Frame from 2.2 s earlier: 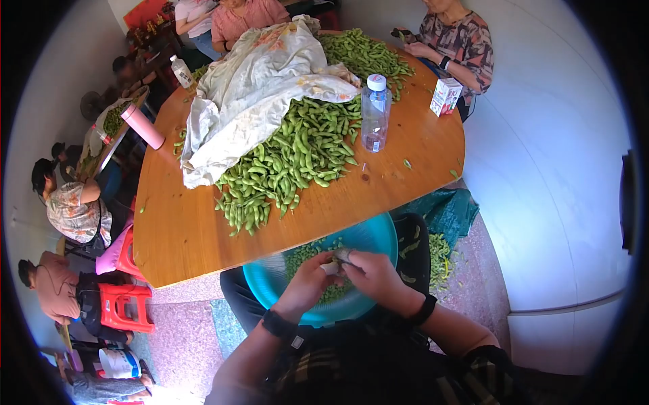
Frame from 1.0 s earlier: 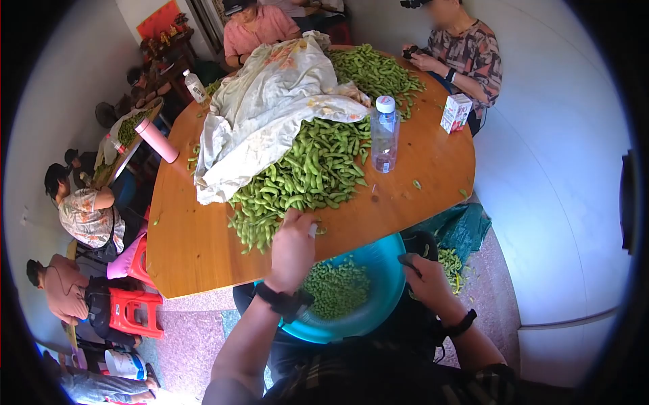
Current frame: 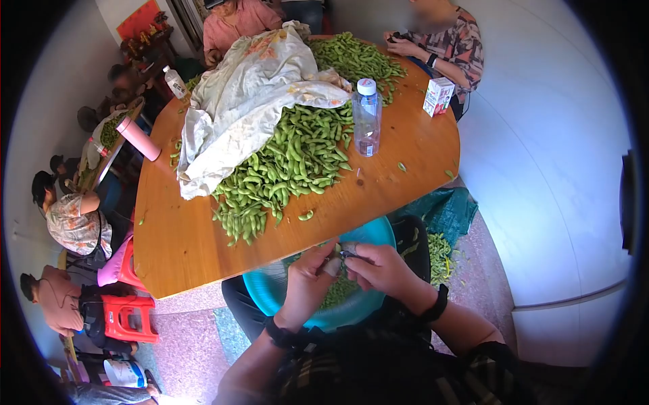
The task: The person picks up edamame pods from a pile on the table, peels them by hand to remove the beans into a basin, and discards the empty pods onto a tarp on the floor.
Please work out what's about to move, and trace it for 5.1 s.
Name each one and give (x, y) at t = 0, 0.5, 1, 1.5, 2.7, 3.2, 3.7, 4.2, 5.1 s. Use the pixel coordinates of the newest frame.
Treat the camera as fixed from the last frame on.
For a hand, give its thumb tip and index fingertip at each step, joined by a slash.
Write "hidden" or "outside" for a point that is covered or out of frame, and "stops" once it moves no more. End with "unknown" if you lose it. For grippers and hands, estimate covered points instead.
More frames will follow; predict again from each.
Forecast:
green edamame pod: (338, 252) (332, 260) (330, 264) (332, 266) hidden hidden hidden hidden hidden
green edamame pod: (306, 216) (306, 216) (306, 216) (306, 216) hidden (330, 243) (334, 261) (332, 264) (327, 270)
left hand: (336, 263)/(337, 242) (330, 269)/(326, 255) (322, 266)/(328, 257) (326, 267)/(326, 258) (310, 237)/(310, 226) (327, 248)/(331, 237) (328, 266)/(334, 253) (327, 276)/(328, 253) (323, 272)/(328, 263)
right hand: (348, 262)/(351, 270) (337, 270)/(336, 269) (341, 269)/(341, 271) (337, 266)/(336, 265) (433, 244)/(431, 243) (348, 252)/(346, 260) (345, 267)/(344, 275) (339, 273)/(339, 275) (333, 276)/(336, 279)

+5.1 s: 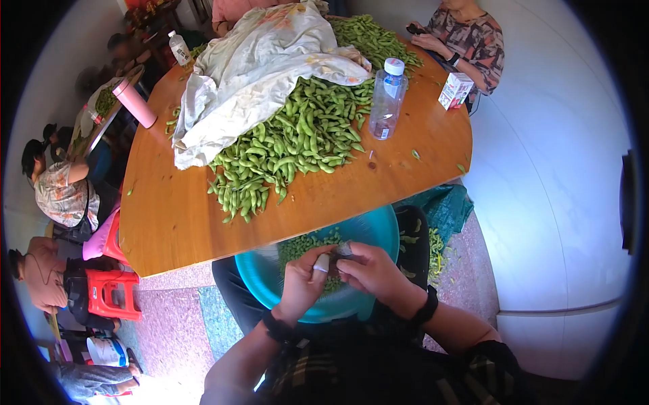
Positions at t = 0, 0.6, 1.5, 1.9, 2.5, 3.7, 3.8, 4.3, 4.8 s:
green edamame pod: (334, 256) (332, 252) (339, 250) (392, 239) hidden hidden hidden hidden hidden
green edamame pod: hidden hidden hidden hidden hidden (307, 179) (324, 198) (342, 237) (339, 248)
left hand: (327, 258)/(333, 248) (329, 256)/(325, 245) (335, 256)/(333, 255) (327, 265)/(328, 265) (343, 275)/(336, 270) (303, 190)/(301, 180) (318, 206)/(319, 192) (340, 255)/(345, 224) (335, 262)/(338, 242)
right hand: (340, 263)/(343, 267) (338, 262)/(335, 259) (345, 259)/(338, 253) (405, 243)/(400, 245) (433, 273)/(438, 273) (391, 244)/(383, 229) (376, 236)/(368, 229) (356, 251)/(357, 258) (350, 260)/(346, 260)

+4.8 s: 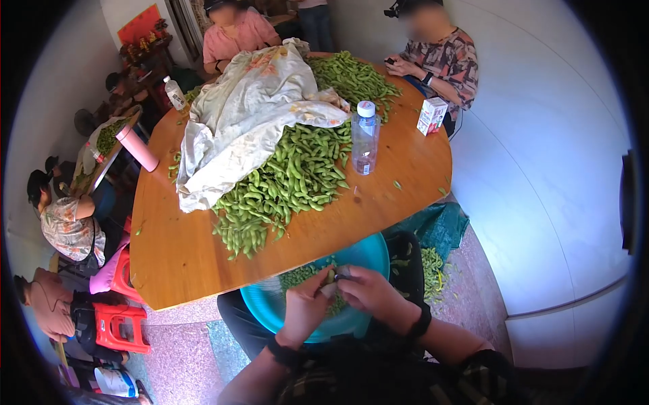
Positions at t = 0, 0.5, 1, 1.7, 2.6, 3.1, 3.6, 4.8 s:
green edamame pod: hidden hidden hidden hidden hidden hidden (254, 214) (334, 267)
left hand: (328, 288)/(330, 270) (332, 278)/(337, 269) (323, 273)/(328, 262) (330, 282)/(338, 274) (330, 291)/(339, 288) (261, 224)/(261, 215) (257, 220)/(255, 211) (327, 284)/(330, 267)
right hand: (340, 285)/(337, 286) (344, 281)/(342, 288) (340, 276)/(337, 277) (339, 279)/(344, 282) (346, 275)/(353, 275) (436, 260)/(436, 258) (348, 271)/(339, 258) (341, 278)/(336, 281)

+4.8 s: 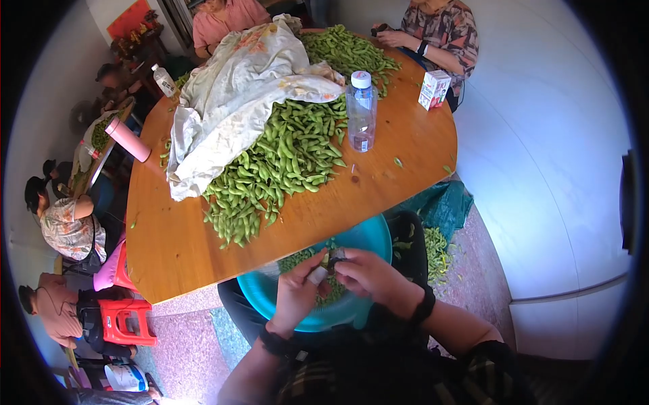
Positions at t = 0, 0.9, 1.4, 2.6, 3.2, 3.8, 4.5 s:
green edamame pod: (331, 254) (324, 261) (330, 270) hidden hidden hidden hidden
green edamame pod: hidden hidden hidden (319, 255) (319, 261) (321, 267) (327, 274)
left hand: (324, 272)/(326, 254) (319, 269)/(323, 262) (329, 276)/(338, 276) (314, 267)/(314, 253) (312, 270)/(312, 257) (318, 284)/(314, 263) (321, 281)/(318, 269)
right hand: (338, 266)/(332, 270) (330, 265)/(330, 265) (340, 276)/(339, 277) (327, 266)/(328, 275) (329, 272)/(333, 282) (326, 273)/(325, 273) (336, 284)/(339, 282)

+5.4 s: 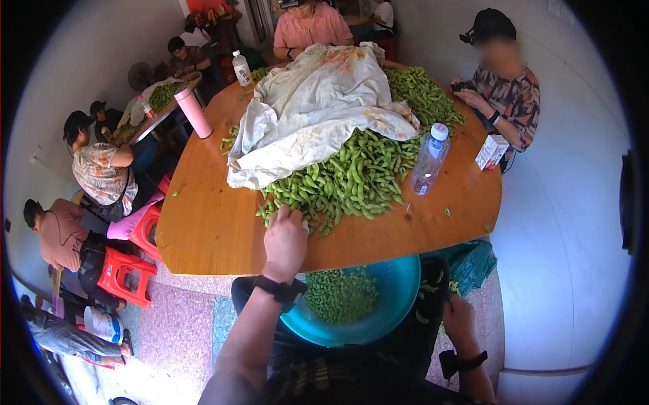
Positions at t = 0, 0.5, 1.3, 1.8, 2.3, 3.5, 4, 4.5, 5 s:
green edamame pod: hidden (362, 259) (369, 285) (362, 289) (362, 288) hidden hidden hidden hidden
left hand: (302, 225)/(300, 222) (353, 264)/(354, 251) (361, 292)/(364, 276) (354, 288)/(364, 287) (359, 296)/(365, 288) (357, 286)/(361, 266) (356, 290)/(362, 275) (356, 283)/(365, 279) (352, 287)/(361, 282)
right hand: (448, 303)/(449, 303) (382, 276)/(384, 288) (373, 294)/(367, 292) (373, 297)/(370, 294) (371, 295)/(368, 288) (369, 288)/(367, 296) (371, 292)/(369, 294) (373, 290)/(370, 295) (368, 292)/(365, 288)

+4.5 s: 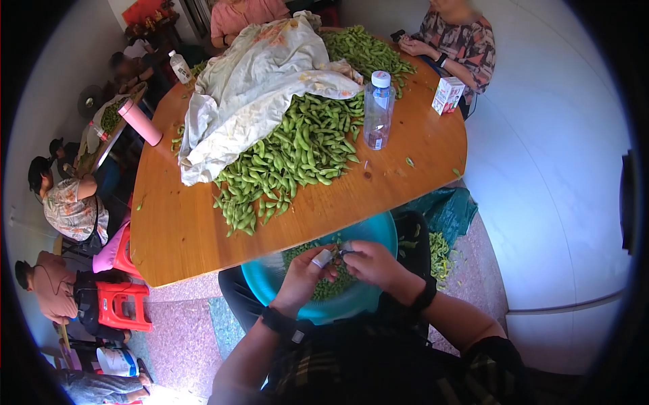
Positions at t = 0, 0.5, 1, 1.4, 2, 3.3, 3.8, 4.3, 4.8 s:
green edamame pod: (336, 253) (330, 256) (434, 236) hidden hidden hidden hidden hidden hidden
green edamame pod: hidden hidden hidden hidden (338, 246) (333, 255) (433, 233) hidden hidden
green edamame pod: hidden hidden hidden hidden hidden hidden hidden (317, 240) (328, 252)
left hand: (326, 254)/(335, 248) (324, 258)/(333, 252) (306, 252)/(308, 244) (269, 210)/(266, 207) (333, 260)/(334, 238) (327, 263)/(334, 249) (268, 218)/(265, 212) (312, 247)/(318, 232) (320, 257)/(327, 245)
right hand: (345, 258)/(343, 263) (340, 261)/(336, 257) (417, 246)/(416, 246) (396, 251)/(391, 246) (345, 262)/(345, 268) (346, 261)/(343, 256) (418, 243)/(415, 239) (330, 249)/(334, 260) (337, 258)/(334, 262)

